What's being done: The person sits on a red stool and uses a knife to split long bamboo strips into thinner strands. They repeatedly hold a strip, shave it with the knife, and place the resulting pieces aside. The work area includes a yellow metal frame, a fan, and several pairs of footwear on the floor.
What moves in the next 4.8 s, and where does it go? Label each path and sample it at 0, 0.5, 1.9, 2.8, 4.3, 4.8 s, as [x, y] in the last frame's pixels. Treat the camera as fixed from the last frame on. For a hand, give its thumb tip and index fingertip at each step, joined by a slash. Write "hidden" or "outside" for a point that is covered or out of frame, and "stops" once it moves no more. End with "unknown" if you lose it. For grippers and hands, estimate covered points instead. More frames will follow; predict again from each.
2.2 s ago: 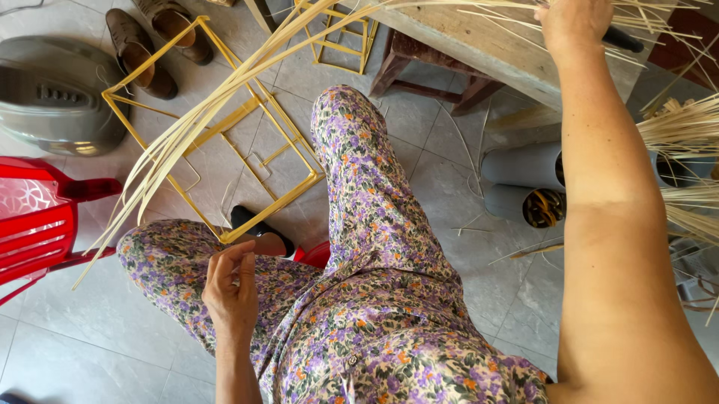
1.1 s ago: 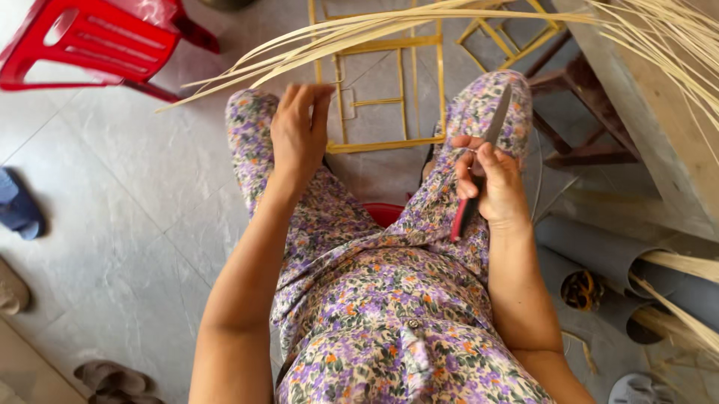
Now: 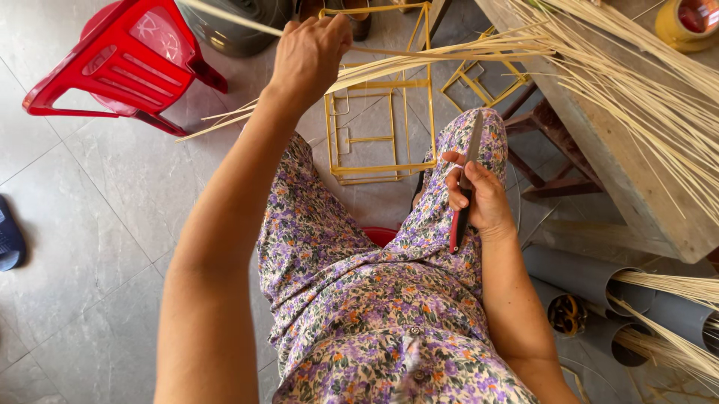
knife with red and black handle: [466, 182] [468, 173] [380, 207] [407, 242] [398, 262] [402, 260]
long bamboo strip: [326, 42] [310, 139] [352, 205] [331, 246] [297, 259] [328, 248]
left hand: [345, 39]/[339, 39] [274, 162]/[281, 156] [363, 231]/[369, 200] [351, 219]/[356, 180] [358, 212]/[358, 191] [362, 212]/[363, 195]
right hand: [472, 164]/[447, 159] [462, 163]/[448, 149] [361, 212]/[353, 221] [420, 217]/[384, 158] [407, 230]/[381, 188] [411, 228]/[385, 198]

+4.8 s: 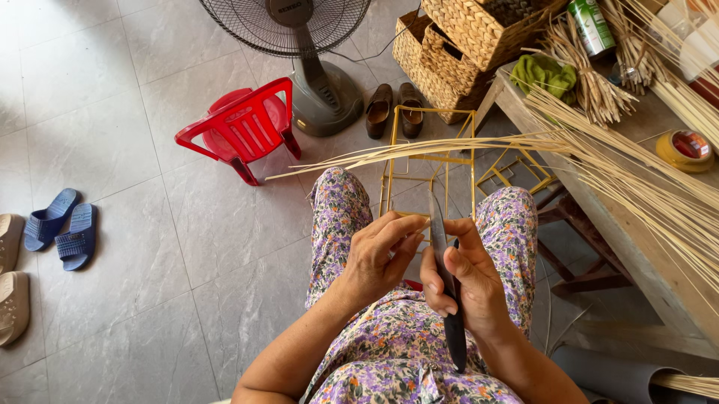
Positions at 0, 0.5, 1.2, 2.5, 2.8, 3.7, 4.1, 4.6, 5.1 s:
knife with red and black handle: [446, 275] [442, 262] [436, 256] [429, 267] [445, 258] [431, 299] [425, 286] [434, 262] [434, 264]
long bamboo strip: [388, 256] [383, 259] [382, 261] [391, 234] [406, 232] [413, 214] [432, 200] [446, 185] [429, 183]
left hand: [418, 234]/[424, 217] [417, 237]/[422, 217] [413, 235]/[415, 218] [406, 237]/[407, 226] [406, 243]/[411, 234] [434, 211]/[423, 205] [441, 186]/[428, 131] [437, 193]/[434, 192] [440, 185]/[431, 166]
right hand: [458, 248]/[438, 225] [457, 246]/[439, 222] [445, 238]/[429, 212] [431, 243]/[417, 222] [454, 233]/[439, 208] [398, 248]/[394, 263] [396, 237]/[389, 235] [419, 217]/[404, 214] [414, 221]/[404, 223]

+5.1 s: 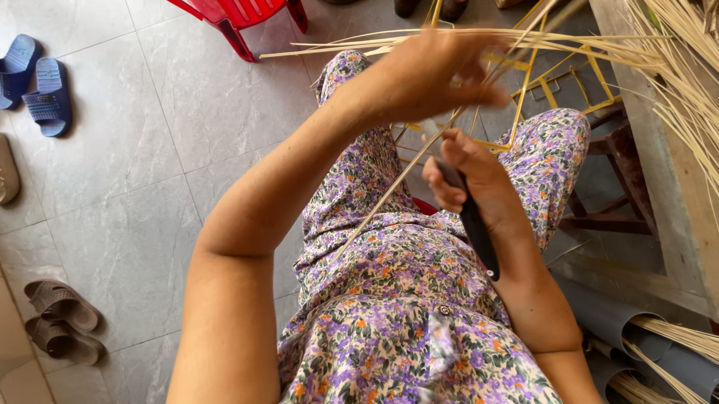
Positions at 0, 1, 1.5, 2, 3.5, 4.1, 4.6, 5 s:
knife with red and black handle: [462, 196] [439, 209] [447, 213] [518, 196] [682, 313] [647, 288] [487, 187] [490, 186]
long bamboo strip: [477, 90] hidden hidden [500, 118] [457, 174] [441, 191] stops
thin split bamboo strand: hidden hidden hidden hidden [635, 77] [554, 36] [479, 168] [441, 149]
right hand: [448, 141]/[432, 141] [417, 164]/[410, 167] [423, 177]/[419, 178] [535, 160]/[506, 151] outside outside [471, 164]/[464, 166] [516, 151]/[466, 132]

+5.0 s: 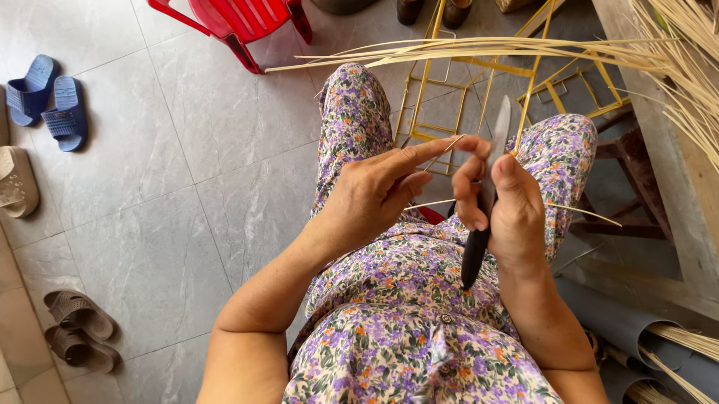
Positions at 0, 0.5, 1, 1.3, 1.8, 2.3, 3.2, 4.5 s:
knife with red and black handle: [486, 193] [472, 221] [469, 226] [468, 226] [467, 229] [467, 228] [464, 223] [458, 221]
left hand: [424, 183]/[445, 140] [429, 194]/[448, 141] [427, 191]/[446, 145] [428, 189]/[442, 143] [430, 176]/[440, 145] [433, 177]/[442, 142] [432, 177]/[443, 149] [423, 155]/[418, 135]
right hand: [510, 159]/[460, 141] [487, 198]/[467, 142] [483, 199]/[465, 146] [483, 199]/[462, 145] [483, 202]/[459, 148] [482, 200]/[458, 147] [474, 192]/[454, 151] [464, 180]/[439, 152]

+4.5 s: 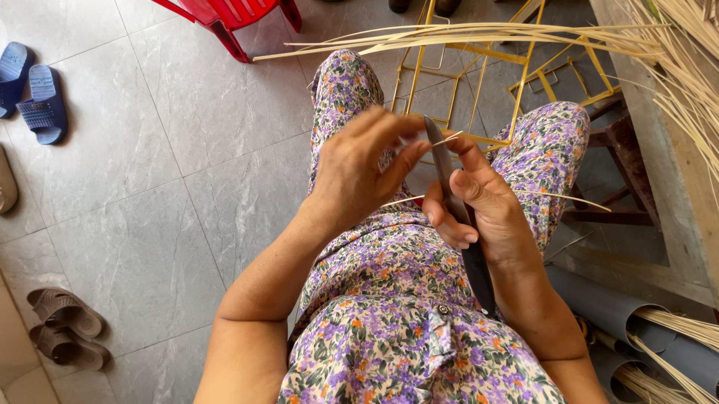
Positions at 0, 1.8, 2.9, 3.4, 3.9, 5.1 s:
knife with red and black handle: [460, 213] [426, 210] [451, 197] [422, 211] [432, 231] [478, 275]
long bamboo strip: [418, 198] [418, 198] [418, 198] [418, 198] [418, 198] [477, 174]
thin split bamboo strand: [433, 146] hidden [444, 94] [444, 61] [392, 47] [467, 151]
right hand: [467, 171]/[441, 143] [407, 165]/[391, 151] [430, 147]/[414, 130] [397, 167]/[382, 157] [404, 203]/[382, 188] [432, 229]/[404, 204]

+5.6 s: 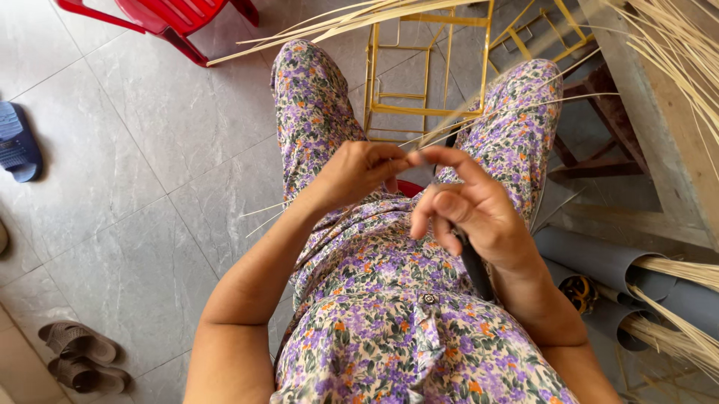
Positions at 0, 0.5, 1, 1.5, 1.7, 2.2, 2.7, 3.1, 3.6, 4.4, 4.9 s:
knife with red and black handle: [463, 241] [491, 182] [427, 247] [426, 246] [459, 257] [447, 200] [443, 199] [442, 196] [441, 196] [444, 198] [447, 200]
long bamboo strip: [416, 144] [373, 181] [350, 200] [315, 205] [312, 209] [334, 220] [319, 214] [323, 216] [321, 214] [321, 213] [329, 198]
left hand: [403, 170]/[405, 166] [360, 198]/[367, 201] [367, 146]/[374, 115] [401, 144]/[409, 127] [389, 128]/[394, 112] [412, 139]/[415, 124] [411, 134]/[413, 114] [417, 135]/[419, 115] [419, 138]/[420, 119] [420, 141]/[421, 127] [420, 149]/[418, 127]
right hand: [443, 194]/[418, 157] [498, 138]/[487, 99] [382, 199]/[357, 181] [383, 202]/[363, 181] [424, 200]/[405, 158] [455, 172]/[435, 113] [449, 171]/[436, 114] [451, 170]/[439, 116] [451, 174]/[440, 117] [452, 169]/[443, 121] [458, 166]/[439, 115]

